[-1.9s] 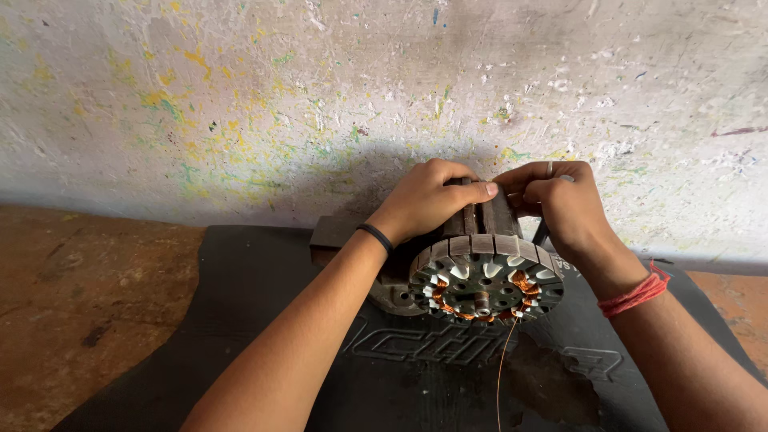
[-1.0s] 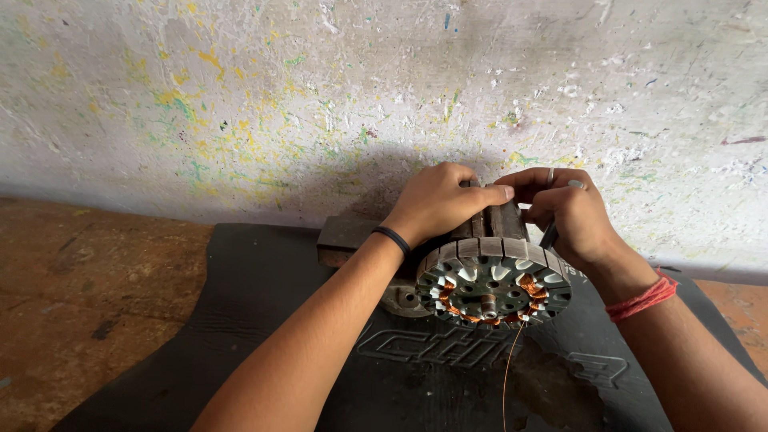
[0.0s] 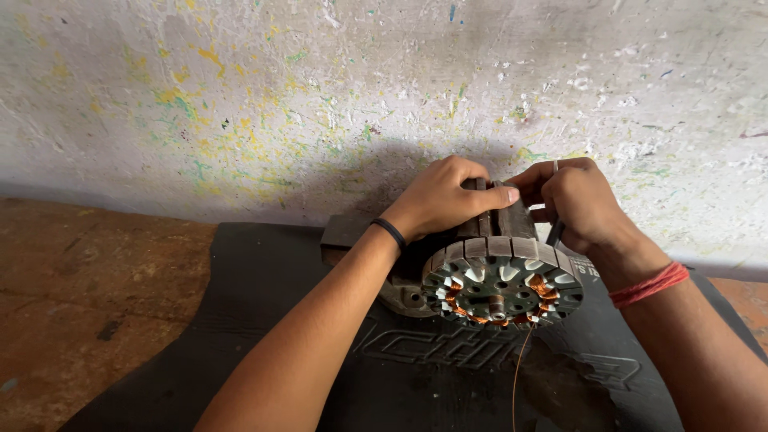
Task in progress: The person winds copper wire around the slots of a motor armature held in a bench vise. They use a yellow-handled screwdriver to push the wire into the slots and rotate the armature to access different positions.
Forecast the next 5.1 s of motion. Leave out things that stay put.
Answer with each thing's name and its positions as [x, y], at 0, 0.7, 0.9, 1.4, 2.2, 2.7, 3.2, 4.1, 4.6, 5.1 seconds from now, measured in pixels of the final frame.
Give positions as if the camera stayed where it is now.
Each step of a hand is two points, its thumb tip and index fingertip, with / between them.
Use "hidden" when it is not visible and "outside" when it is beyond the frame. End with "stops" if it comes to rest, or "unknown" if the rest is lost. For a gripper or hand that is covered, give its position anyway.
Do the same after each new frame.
thin copper wire: [517, 372] [517, 372] [517, 372] [517, 372] [517, 372] [517, 372] [513, 386] [520, 339] [557, 363] [599, 391]
left hand: [513, 199]/[484, 207] [512, 194]/[487, 202] [515, 193]/[491, 194] [515, 198]/[476, 204] [518, 197]/[479, 213] [512, 194]/[487, 199] [510, 192]/[501, 181] [509, 197]/[505, 190] [523, 345]/[581, 304] [544, 351]/[553, 317]
right hand: [547, 200]/[512, 191] [543, 202]/[517, 189] [541, 203]/[511, 190] [542, 205]/[517, 196] [541, 207]/[531, 209] [594, 230]/[607, 261] [530, 367]/[567, 374] [531, 337]/[561, 376] [548, 430]/outside [623, 323]/[614, 326]

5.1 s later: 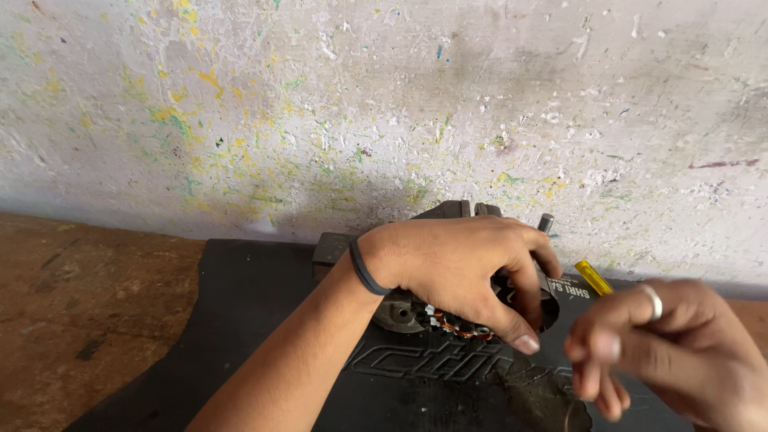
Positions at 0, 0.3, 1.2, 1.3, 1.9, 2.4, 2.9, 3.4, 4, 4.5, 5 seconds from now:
thin copper wire: [572, 396] [563, 378] [552, 378] [557, 378] [509, 391] [509, 387] [495, 390] [490, 383] [485, 375] [483, 371] [491, 361]
left hand: [523, 359]/[531, 329] [529, 323]/[551, 274] [480, 280]/[512, 267] [474, 281]/[508, 268] [465, 285]/[527, 249] [469, 295]/[501, 263] [465, 303]/[498, 270] [474, 314]/[470, 292] [495, 303]/[530, 252] [499, 305]/[543, 257] [500, 306]/[533, 257]
right hand: [593, 334]/[585, 338] [586, 273]/[575, 296] [566, 308]/[566, 300] [566, 309]/[565, 298] [520, 299]/[527, 286] [516, 299]/[531, 293] [503, 311]/[514, 300] [469, 350]/[473, 339] [552, 310]/[559, 299] [535, 332]/[533, 309] [525, 337]/[520, 316]

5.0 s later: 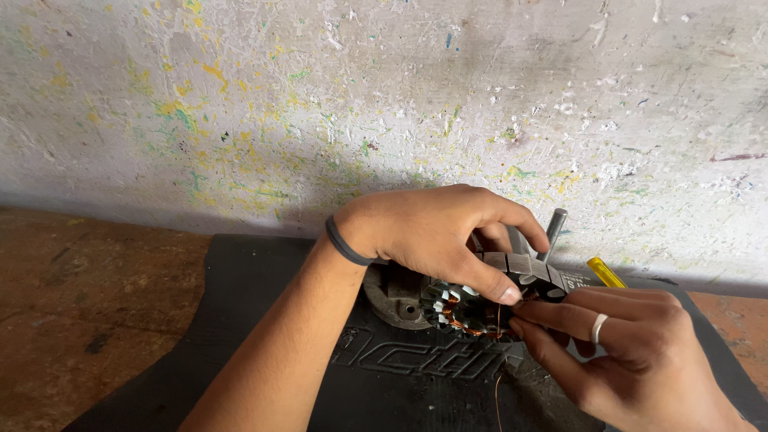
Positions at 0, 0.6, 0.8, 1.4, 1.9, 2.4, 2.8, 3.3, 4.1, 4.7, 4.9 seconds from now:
thin copper wire: [498, 360] [519, 397] [507, 335] [507, 337] [499, 383] [570, 380] [600, 350] [601, 348] [588, 353] [563, 385] [564, 379]
left hand: [509, 304]/[543, 253] [506, 296]/[531, 248] [501, 295]/[535, 251] [499, 302]/[536, 249] [491, 300]/[529, 246] [497, 298]/[526, 246] [502, 294]/[536, 254] [496, 297]/[550, 284] [481, 326]/[547, 272] [489, 307]/[529, 251] [488, 304]/[529, 250]
right hand: [534, 336]/[529, 315] [508, 358]/[512, 351] [514, 370]/[530, 378] [539, 429]/outside [490, 338]/[494, 357] [580, 379]/[580, 380] [594, 285]/[580, 288] [592, 264]/[581, 273] [578, 279]/[585, 279] [574, 371]/[568, 354] [578, 345]/[567, 335]

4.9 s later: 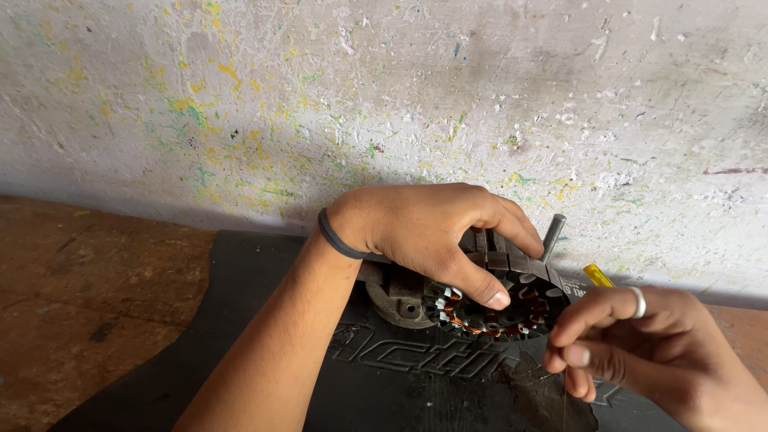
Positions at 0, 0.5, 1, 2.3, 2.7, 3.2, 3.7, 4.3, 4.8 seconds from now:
thin copper wire: [564, 384] [513, 377] [506, 365] [509, 349] [509, 336] [499, 342] [482, 355] [457, 354] [493, 420]
left hand: [496, 307]/[536, 257] [485, 302]/[565, 245] [494, 293]/[547, 263] [489, 251]/[525, 259] [470, 253]/[517, 259] [473, 260]/[505, 270] [472, 261]/[489, 266] [503, 295]/[538, 255] [504, 321]/[510, 264]
right hand: [579, 352]/[568, 341] [528, 323]/[547, 325] [530, 323]/[554, 325] [527, 315]/[537, 309] [520, 320]/[530, 307] [510, 336]/[517, 325] [495, 368]/[492, 366] [449, 403]/[446, 408] [617, 324]/[618, 315]

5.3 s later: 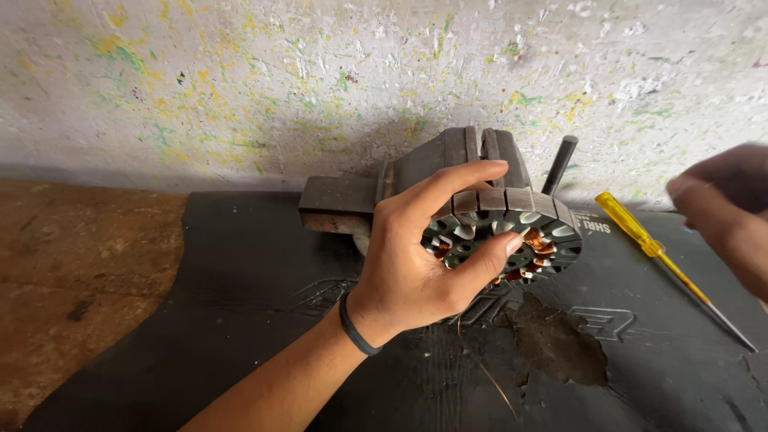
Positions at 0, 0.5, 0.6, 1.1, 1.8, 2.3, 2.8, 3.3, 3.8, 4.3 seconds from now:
yellow-handled screwdriver: [670, 264] [670, 264] [668, 268] [746, 207] [685, 211] [678, 216] [678, 202] [685, 208] [679, 215] [679, 214]
left hand: [508, 241]/[495, 179] [507, 246]/[499, 164] [507, 246]/[504, 166] [511, 246]/[506, 169] [511, 248]/[508, 176] [510, 251]/[506, 178] [501, 246]/[493, 184] [525, 268]/[515, 253] [534, 277]/[538, 262] [532, 278]/[538, 264]
right hand: [658, 190]/[682, 191] [644, 266]/[672, 233] [643, 270]/[661, 252] [758, 202]/[752, 204] [736, 184]/[743, 183] [737, 192]/[746, 187] [732, 184]/[741, 184] [741, 192]/[748, 190] [734, 195]/[744, 197] [735, 194]/[746, 192]

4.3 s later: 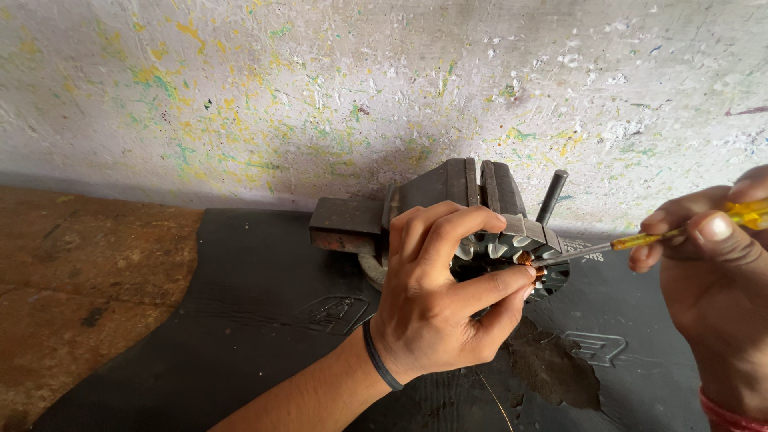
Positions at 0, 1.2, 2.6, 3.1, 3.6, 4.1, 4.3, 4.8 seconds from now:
yellow-handled screwdriver: [658, 236] [642, 311] [567, 317] [648, 324] [663, 300] [585, 352] stops
thin copper wire: [491, 391] [491, 391] [491, 391] [491, 391] [491, 391] [496, 388] [515, 395] [519, 404]
left hand: [523, 291]/[529, 278] [476, 269]/[484, 178] [492, 272]/[503, 198] [485, 262]/[492, 192] [481, 268]/[427, 271] [509, 273]/[476, 292] [510, 274]/[474, 281] [506, 290]/[475, 297]
right hand: [713, 221]/[723, 220] [665, 332]/[654, 327] [549, 334]/[580, 351] [538, 371]/[543, 332] [624, 302]/[644, 295] [581, 263]/[590, 217] [525, 275]/[536, 211] [516, 269]/[514, 246]

